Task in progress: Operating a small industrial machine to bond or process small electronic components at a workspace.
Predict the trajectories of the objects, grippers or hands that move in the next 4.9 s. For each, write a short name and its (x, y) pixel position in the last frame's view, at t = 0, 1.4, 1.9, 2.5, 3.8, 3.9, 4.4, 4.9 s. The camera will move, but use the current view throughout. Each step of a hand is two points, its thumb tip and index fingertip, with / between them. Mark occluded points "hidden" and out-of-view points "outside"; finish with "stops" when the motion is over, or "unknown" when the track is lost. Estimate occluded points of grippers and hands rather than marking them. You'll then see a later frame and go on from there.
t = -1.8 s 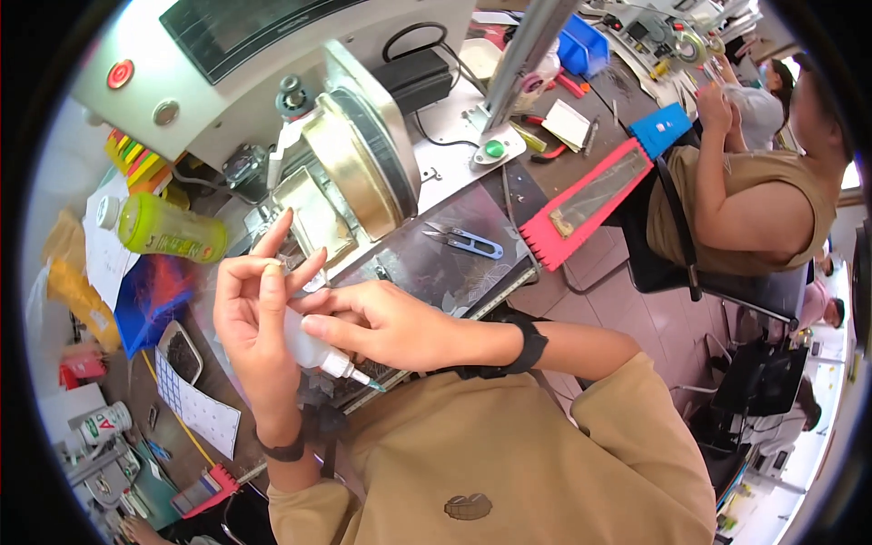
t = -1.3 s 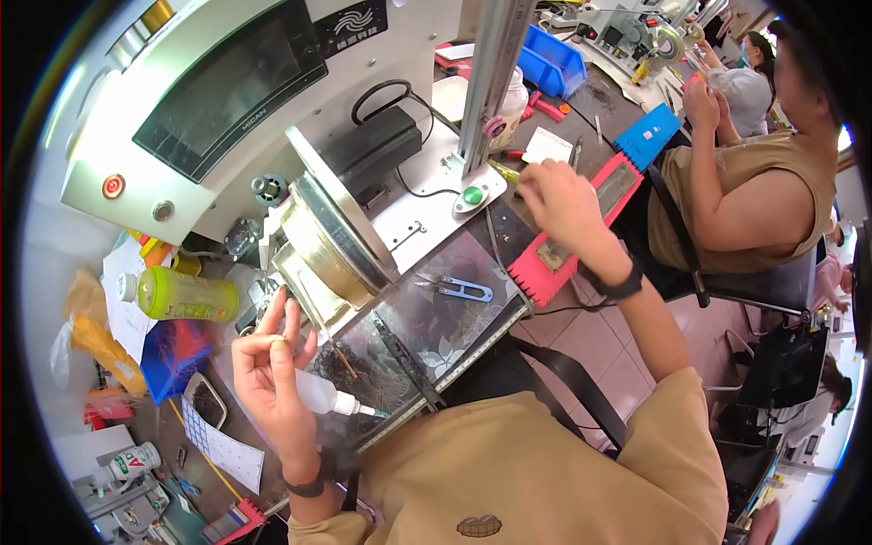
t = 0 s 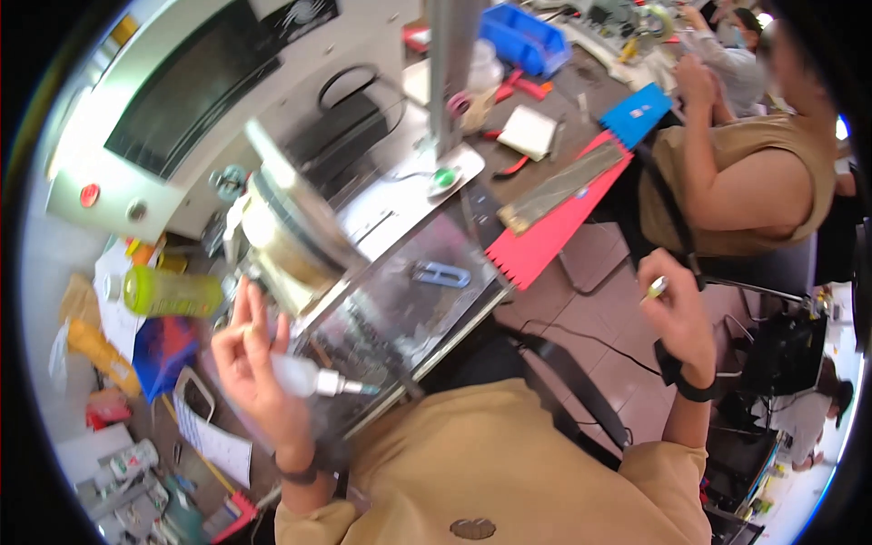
white glue bottle with needle tip: (304, 377) (307, 353) (301, 371) (303, 356) (315, 349) (314, 349) (320, 344) (321, 346)
yellow-green lighter: (657, 287) (844, 325) (654, 279) (445, 401) (431, 374) (437, 368) (446, 345) (446, 346)
left hand: (247, 329)/(252, 328) (247, 311)/(257, 312) (245, 326)/(253, 328) (234, 305)/(244, 298) (241, 308)/(249, 300) (236, 309)/(244, 301) (241, 316)/(248, 304) (241, 318)/(248, 307)
right hand: (634, 307)/(645, 291) (840, 311)/(840, 303) (630, 284)/(636, 292) (430, 417)/(452, 405) (414, 388)/(439, 384) (417, 384)/(440, 379) (425, 359)/(447, 358) (426, 362)/(450, 359)

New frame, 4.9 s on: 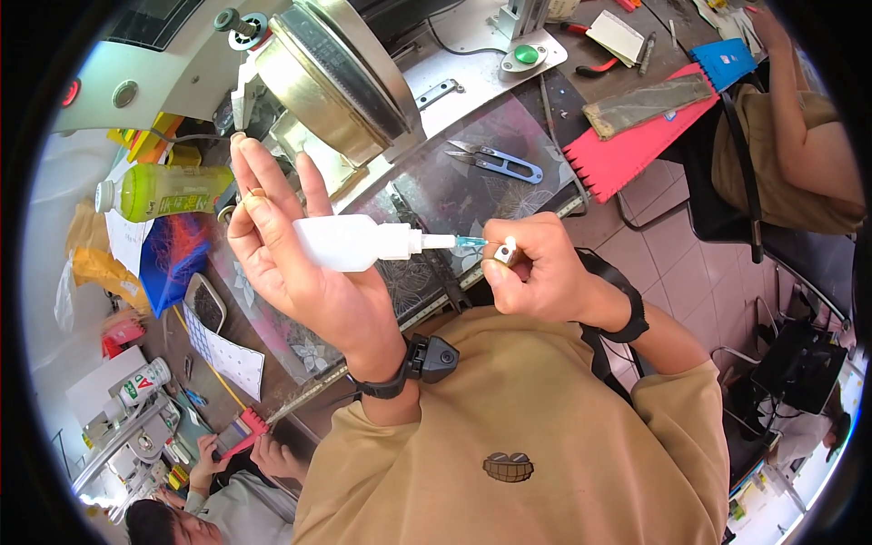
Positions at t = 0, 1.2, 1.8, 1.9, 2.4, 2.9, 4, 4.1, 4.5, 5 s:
white glue bottle with needle tip: (352, 243) (353, 243) (351, 251) (354, 249) (355, 257) (384, 248) (288, 83) (284, 95) (317, 85) outside
yellow-green lighter: (508, 255) (507, 254) (584, 164) (593, 137) (583, 89) stops
small fishhook tied to thin line: (255, 191) (259, 194) hidden hidden hidden (296, 193) (317, 211) (316, 213) (315, 204) (297, 230)
left hand: (246, 208)/(258, 194) (250, 208)/(259, 196) (255, 213)/(266, 209) (257, 212)/(268, 210) (267, 214)/(276, 210) (289, 206)/(282, 200) (316, 214)/(293, 216) (316, 217)/(293, 219) (310, 213)/(294, 208) (286, 235)/(284, 233)
right hand: (482, 271)/(510, 271) (480, 273)/(508, 272) (571, 182)/(569, 168) (592, 145)/(588, 126) (463, 211)/(450, 191) (404, 273)/(396, 224) (253, 155)/(311, 99) (256, 166)/(299, 108) (337, 187)/(272, 99) outside

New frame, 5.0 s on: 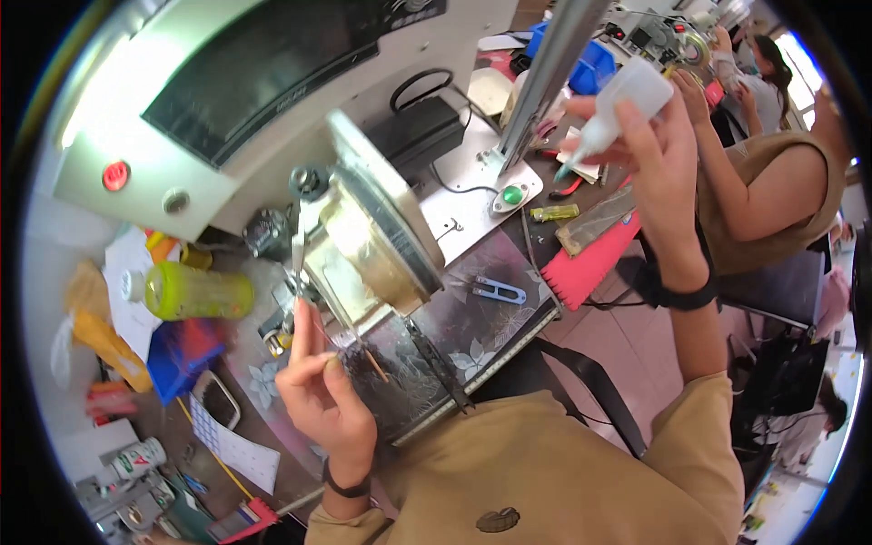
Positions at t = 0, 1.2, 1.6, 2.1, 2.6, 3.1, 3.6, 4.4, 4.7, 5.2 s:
black utility knife: (437, 364) (437, 364) (461, 363) (499, 334) (485, 351) (442, 386) (404, 393) (391, 392) (392, 393) (417, 396)
small fishhook tied to thin line: (338, 354) (349, 349) (354, 344) (356, 350) (353, 344) (356, 345) (356, 347) (356, 352) (354, 348) (359, 355)
left hand: (329, 358)/(325, 356) (341, 356)/(333, 353) (347, 349)/(339, 347) (349, 355)/(340, 352) (344, 344)/(334, 345) (349, 350)/(338, 346) (350, 351)/(338, 348) (352, 357)/(338, 352) stops
right hand: (620, 99)/(615, 79) (528, 333)/(475, 317) (487, 385)/(461, 379) (471, 328)/(461, 320) (516, 365)/(474, 336) (481, 426)/(446, 362) (452, 465)/(391, 376) (398, 438)/(375, 363) (397, 431)/(373, 362) (419, 440)/(394, 379)

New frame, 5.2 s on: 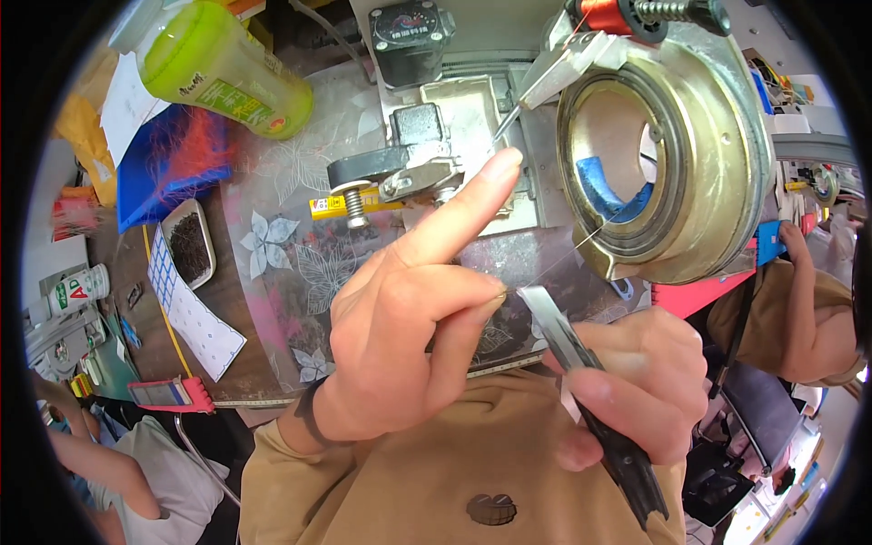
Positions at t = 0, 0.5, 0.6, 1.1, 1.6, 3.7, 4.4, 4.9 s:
black utility knife: (595, 402) (584, 345) (581, 334) (573, 306) stops
small fishhook tied to thin line: (510, 289) (587, 213) (604, 195) (652, 144) hidden hidden hidden (682, 335)
left hand: (491, 287)/(484, 272) (394, 275)/(392, 278) (375, 202)/(366, 212) (529, 165)/(565, 120) (569, 162)/(567, 141) outside/(603, 507) (618, 360)/(658, 327) (616, 351)/(664, 317)
right hand: (528, 443)/(578, 365) (536, 306)/(513, 268) (547, 298)/(536, 267) (657, 169)/(660, 152) (623, 202)/(623, 139) unknown

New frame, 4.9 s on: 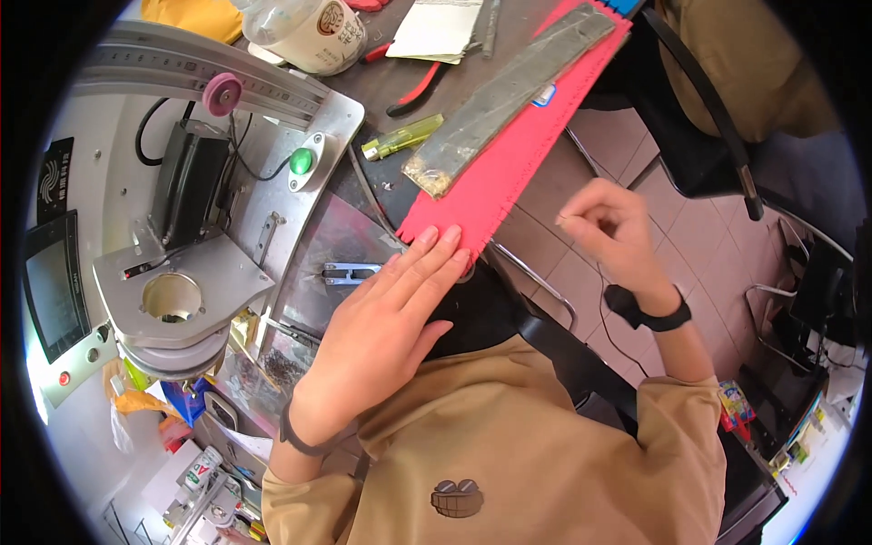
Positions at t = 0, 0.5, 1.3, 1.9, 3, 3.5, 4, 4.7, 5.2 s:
small fishhook tied to thin line: (557, 222) (513, 211) (507, 216) hidden hidden hidden hidden hidden hidden
left hand: (440, 328)/(464, 250) (427, 355)/(458, 266) (438, 371)/(456, 266) (439, 366)/(464, 265) (450, 372)/(453, 328) (332, 423)/(326, 416) (314, 414)/(307, 408) (311, 413)/(303, 411) (310, 398)/(304, 400)
right hand: (569, 226)/(566, 221) (521, 211)/(514, 207) (515, 213)/(512, 213) (544, 222)/(532, 223) (676, 197)/(646, 229) (383, 434)/(347, 419) (345, 398)/(302, 377) (346, 412)/(304, 395) (341, 397)/(304, 387)

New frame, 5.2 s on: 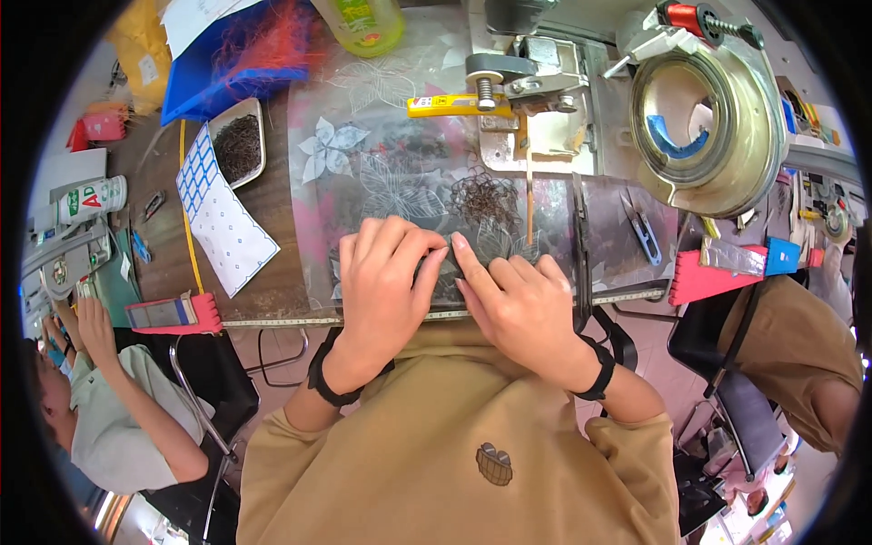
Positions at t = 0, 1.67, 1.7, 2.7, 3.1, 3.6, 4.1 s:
small dark fishhook: (450, 243) (603, 76) (607, 77) (474, 65) (497, 74) hidden hidden
left hand: (436, 253)/(432, 248) (562, 74)/(572, 80) (567, 75)/(577, 81) (390, 41)/(424, 64) (441, 37)/(470, 49) (418, 4)/(502, 35) (464, 21)/(501, 43)
right hand: (472, 283)/(459, 239) (530, 280)/(547, 290) (534, 274)/(549, 285) (572, 112)/(568, 133) (564, 108)/(566, 129) (557, 122)/(548, 137) (550, 307)/(558, 295)

